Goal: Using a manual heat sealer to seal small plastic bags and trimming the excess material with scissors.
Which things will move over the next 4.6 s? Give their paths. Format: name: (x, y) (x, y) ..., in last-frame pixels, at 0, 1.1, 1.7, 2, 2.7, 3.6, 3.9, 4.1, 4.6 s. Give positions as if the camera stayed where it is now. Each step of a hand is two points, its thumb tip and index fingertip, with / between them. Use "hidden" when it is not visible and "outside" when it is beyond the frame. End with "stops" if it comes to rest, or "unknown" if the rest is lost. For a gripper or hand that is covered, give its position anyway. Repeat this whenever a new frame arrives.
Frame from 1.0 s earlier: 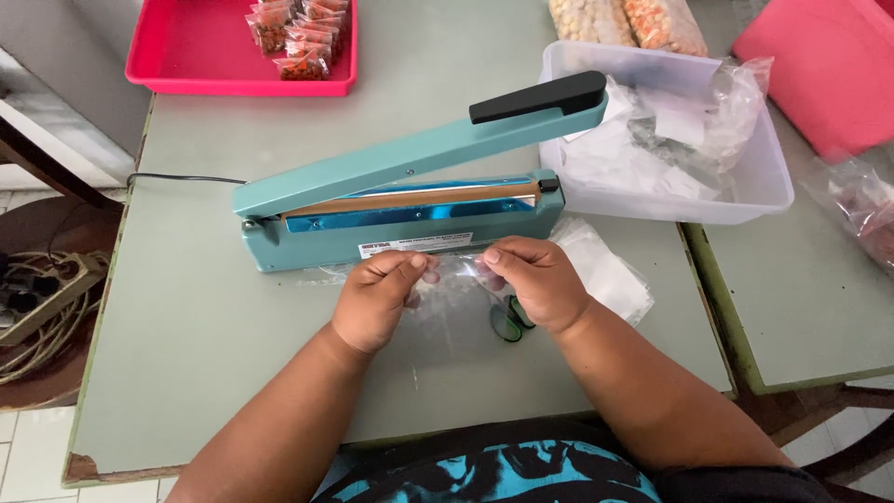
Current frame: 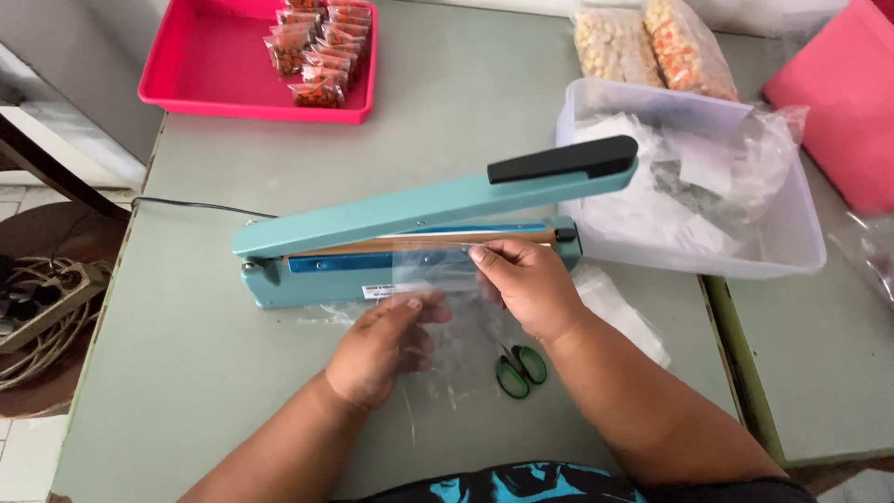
small clear plastic bag: (446, 307) (450, 316) (483, 272) (489, 251) (485, 270) (427, 271) (420, 289) stops
left hand: (415, 304)/(438, 297) (409, 299)/(442, 301) (435, 359)/(450, 322) (426, 347)/(442, 325) (400, 321)/(413, 318) (395, 286)/(407, 294) (381, 283)/(392, 307) (380, 280)/(395, 297) (382, 284)/(394, 310)
right hand: (477, 249)/(476, 254) (491, 290)/(469, 239) (520, 275)/(500, 276) (523, 279)/(503, 273) (516, 270)/(571, 214) (464, 226)/(459, 245) (437, 257)/(429, 231) (433, 272)/(414, 244) (431, 265)/(417, 240)

